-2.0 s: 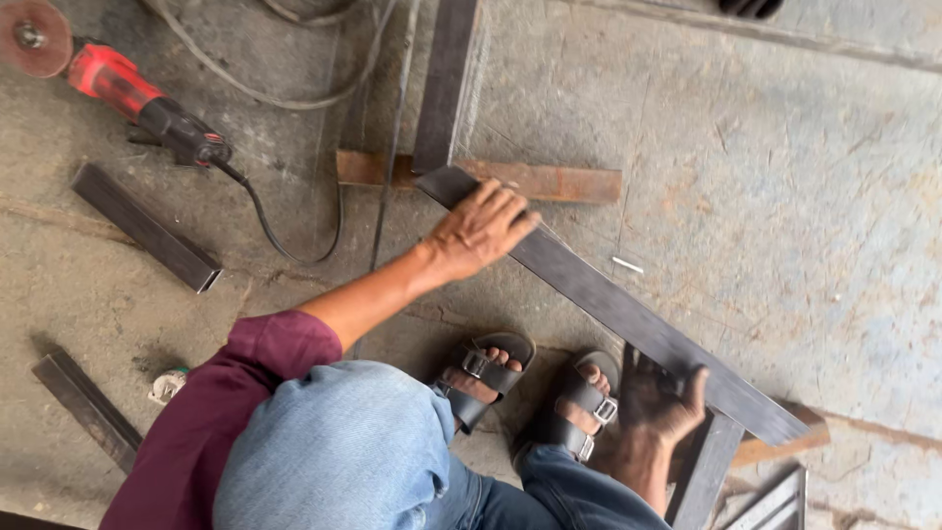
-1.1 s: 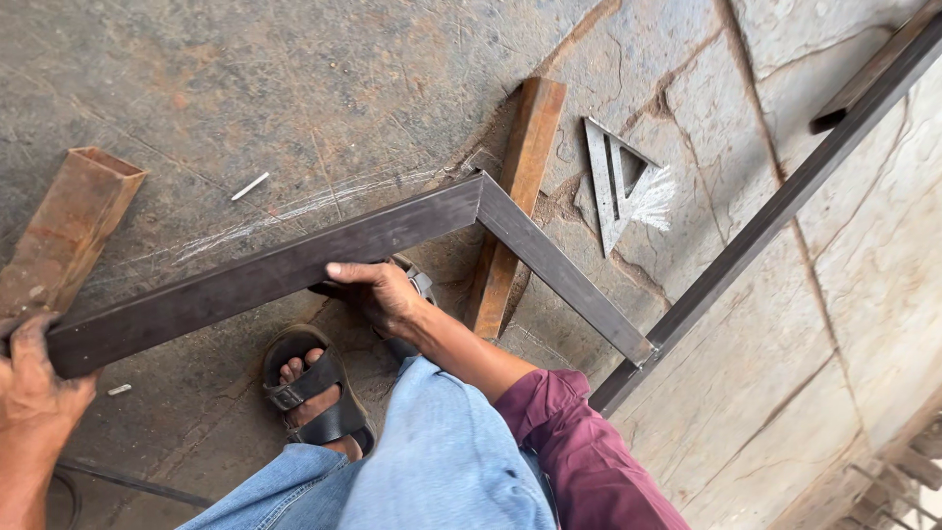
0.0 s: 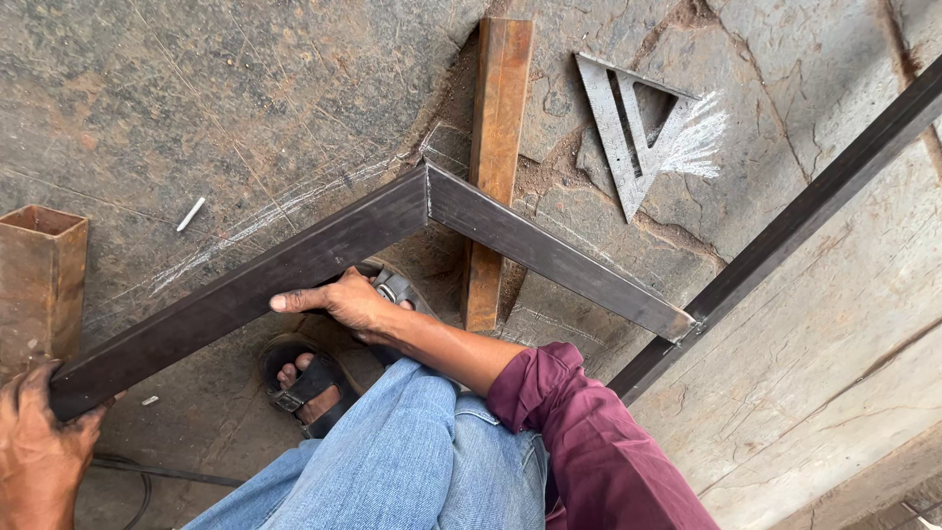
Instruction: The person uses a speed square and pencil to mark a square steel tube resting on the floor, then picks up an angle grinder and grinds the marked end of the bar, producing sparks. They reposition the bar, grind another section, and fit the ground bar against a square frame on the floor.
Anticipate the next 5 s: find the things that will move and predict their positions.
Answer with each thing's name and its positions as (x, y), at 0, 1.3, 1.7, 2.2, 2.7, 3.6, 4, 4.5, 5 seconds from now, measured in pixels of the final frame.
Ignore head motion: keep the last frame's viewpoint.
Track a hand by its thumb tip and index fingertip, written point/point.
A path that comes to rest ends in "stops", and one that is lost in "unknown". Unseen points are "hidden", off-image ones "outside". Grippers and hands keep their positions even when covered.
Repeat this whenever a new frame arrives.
dark square steel tube with mitred ends: (250, 291) (248, 267) (238, 289) (277, 255) (218, 277) (212, 270) (211, 257) (109, 279) (113, 289)
left hand: (109, 404)/(52, 380) (145, 413)/(126, 348) (157, 443)/(169, 388) (163, 405)/(137, 354) (153, 319)/(119, 290) (183, 313)/(137, 272) (207, 301)/(135, 262) (43, 312)/(66, 295) (76, 298)/(90, 285)
right hand: (280, 304)/(281, 292) (411, 135)/(361, 119) (349, 167)/(320, 145) (397, 225)/(406, 153) (309, 255)/(263, 219) (325, 251)/(263, 211) (360, 219)/(311, 168) (327, 182)/(249, 124) (329, 176)/(260, 121)

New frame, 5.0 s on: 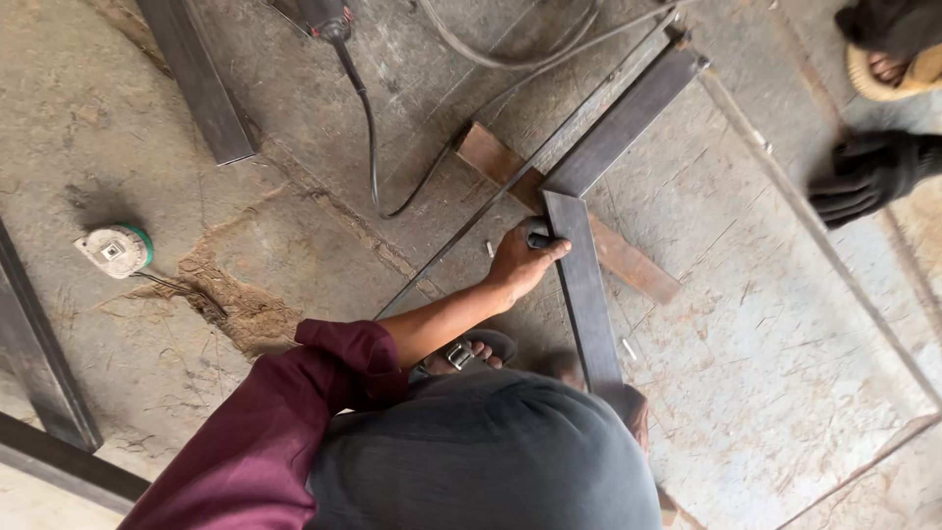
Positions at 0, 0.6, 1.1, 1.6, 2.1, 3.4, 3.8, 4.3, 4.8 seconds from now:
dark square steel tube with mitred ends: (586, 299) (584, 313) (579, 317) (571, 353) (563, 362) (563, 399) (557, 410) stops
left hand: (569, 243)/(557, 228) (549, 237)/(534, 218) (541, 251)/(521, 221) (563, 296)/(572, 261) (576, 317)/(606, 297) (572, 469)/(593, 443) (559, 458)/(591, 439) (556, 454)/(598, 432) (551, 452)/(588, 419)
right hand: (591, 411)/(625, 378) (589, 440)/(618, 402) (581, 460)/(611, 421) (568, 450)/(614, 413) outside (574, 486)/(601, 478) stops

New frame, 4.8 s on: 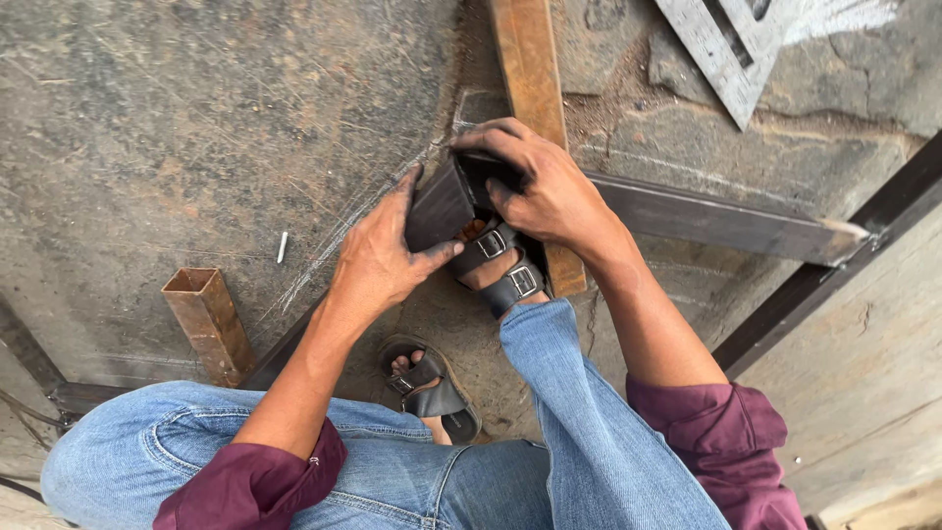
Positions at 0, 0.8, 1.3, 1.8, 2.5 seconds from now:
dark square steel tube with mitred ends: (418, 231) (330, 276) (330, 276) (330, 276) (289, 272)
left hand: (458, 250)/(410, 166) (15, 497)/(1, 484) (261, 384)/(249, 386) (263, 345)/(240, 359) (296, 352)/(261, 358)
right hand: (497, 189)/(461, 144) (629, 27)/(636, 13) (156, 348)/(91, 345) (268, 302)/(194, 285) (287, 331)/(221, 313)

